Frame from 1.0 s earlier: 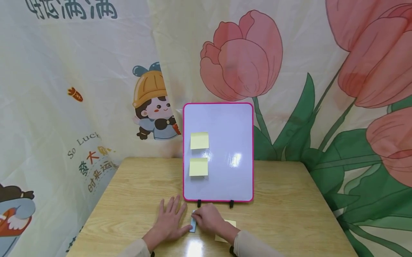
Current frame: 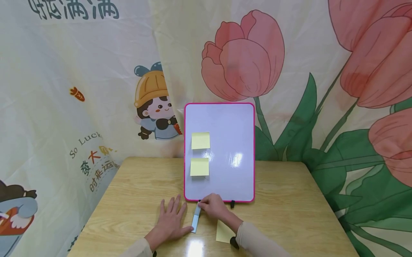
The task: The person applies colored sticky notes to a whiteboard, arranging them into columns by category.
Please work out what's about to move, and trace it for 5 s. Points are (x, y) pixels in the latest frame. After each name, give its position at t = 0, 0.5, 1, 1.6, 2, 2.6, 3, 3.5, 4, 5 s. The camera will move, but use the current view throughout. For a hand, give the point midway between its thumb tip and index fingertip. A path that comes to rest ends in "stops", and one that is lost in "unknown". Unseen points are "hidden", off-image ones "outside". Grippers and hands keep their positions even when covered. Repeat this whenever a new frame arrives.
narrow light blue sticky note: (197, 213) (199, 207) (201, 200) (210, 191) (220, 175) (229, 145) (229, 136) (227, 140) (227, 142) (227, 145)
left hand: (188, 217) (188, 218) (188, 218) (188, 217) (183, 200) (183, 188) (180, 184) (180, 173) (199, 147) (225, 127)
right hand: (196, 207) (199, 202) (200, 196) (210, 190) (221, 175) (230, 147) (230, 138) (227, 145) (227, 148) (226, 149)

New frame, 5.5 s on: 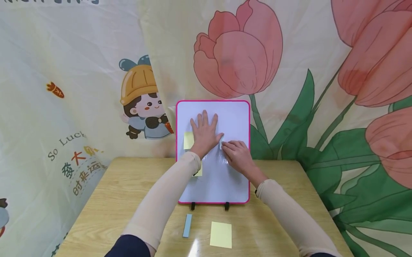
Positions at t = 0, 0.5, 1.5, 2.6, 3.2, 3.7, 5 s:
left hand: (218, 124) (218, 124) (214, 124) (197, 155) (172, 194) (172, 209) (173, 216)
right hand: (219, 150) (219, 150) (218, 156) (212, 180) (197, 200) (184, 215) (183, 236)

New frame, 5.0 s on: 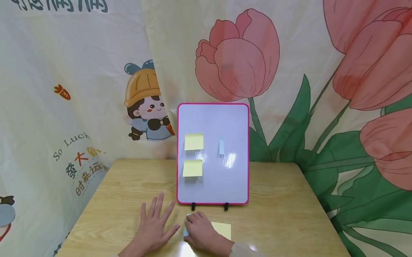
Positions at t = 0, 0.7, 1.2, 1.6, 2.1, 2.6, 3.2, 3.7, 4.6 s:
narrow light blue sticky note: (186, 228) (185, 228) (187, 228) (187, 226) (188, 224) (189, 220) (189, 215) (190, 210) (192, 204)
left hand: (175, 215) (177, 217) (181, 221) stops
right hand: (184, 235) (186, 229) (184, 225) (184, 221) (183, 217) (185, 212) (186, 207) (188, 203) (191, 199)

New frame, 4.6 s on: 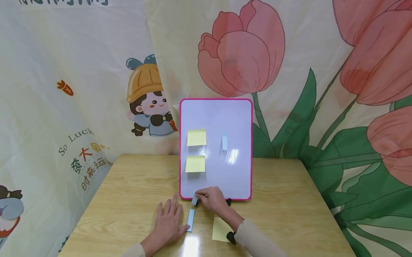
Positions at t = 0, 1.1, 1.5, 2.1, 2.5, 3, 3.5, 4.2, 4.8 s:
narrow light blue sticky note: (195, 200) (220, 174) (224, 163) stops
left hand: (183, 218) (185, 214) (192, 209) (195, 213) (196, 214) (204, 205) (215, 169) (222, 148) (221, 146)
right hand: (194, 195) (220, 173) (225, 163) (225, 162) (224, 165) (223, 171) stops

